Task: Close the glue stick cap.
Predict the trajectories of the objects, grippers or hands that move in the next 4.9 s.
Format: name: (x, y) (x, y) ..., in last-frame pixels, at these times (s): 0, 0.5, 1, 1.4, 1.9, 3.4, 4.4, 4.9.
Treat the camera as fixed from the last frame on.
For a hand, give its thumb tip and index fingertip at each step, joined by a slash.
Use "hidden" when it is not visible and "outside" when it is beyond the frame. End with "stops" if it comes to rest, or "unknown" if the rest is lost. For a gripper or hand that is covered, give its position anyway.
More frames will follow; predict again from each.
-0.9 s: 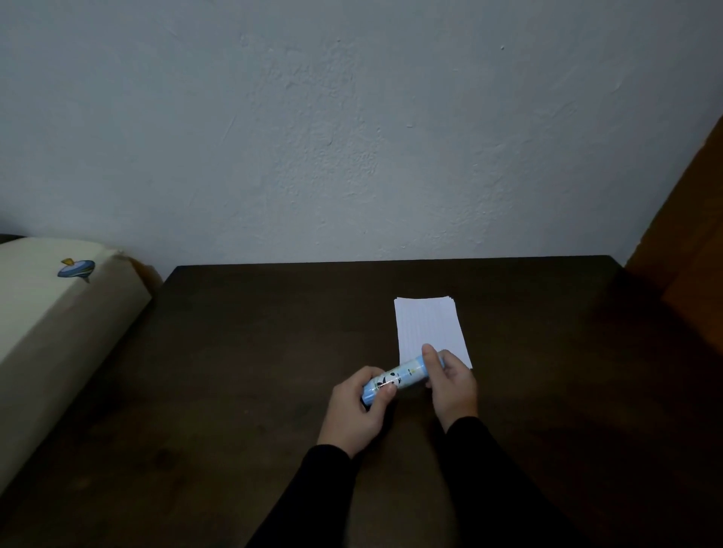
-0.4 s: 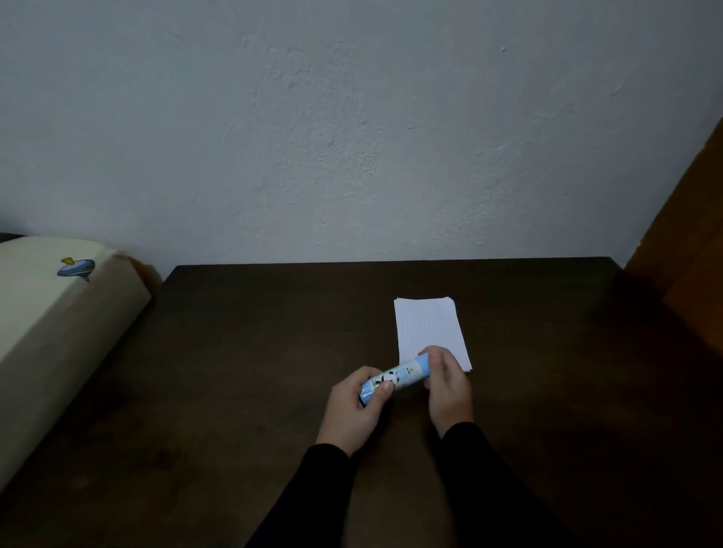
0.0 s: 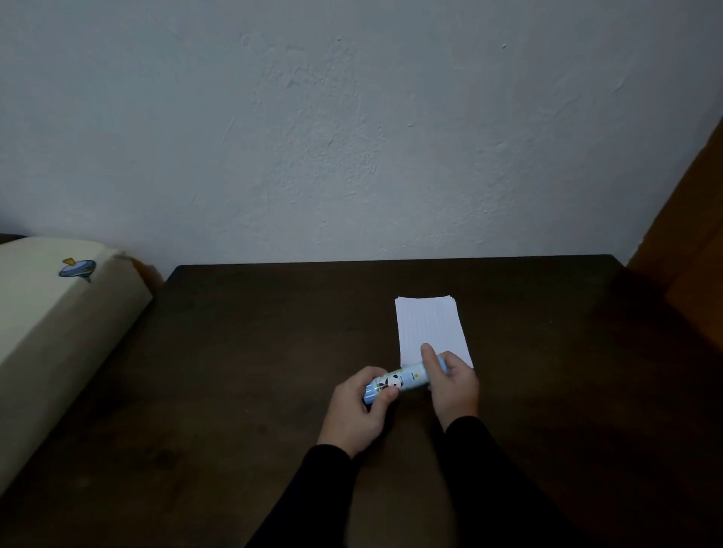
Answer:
light blue glue stick: (404, 379) (398, 377) (399, 374) (398, 374) (399, 372) (394, 379) (393, 374) (390, 365)
left hand: (395, 386)/(396, 385) (390, 381)/(392, 382) (392, 378)/(394, 377) (390, 380)/(394, 374) (388, 375)/(393, 373) (387, 376)/(389, 380) (385, 379)/(387, 372) (394, 383)/(389, 363)
right hand: (427, 345)/(421, 369) (430, 351)/(417, 359) (438, 351)/(425, 351) (428, 348)/(415, 364) (417, 344)/(413, 349) (421, 353)/(413, 369) (422, 348)/(411, 362) (421, 338)/(421, 335)

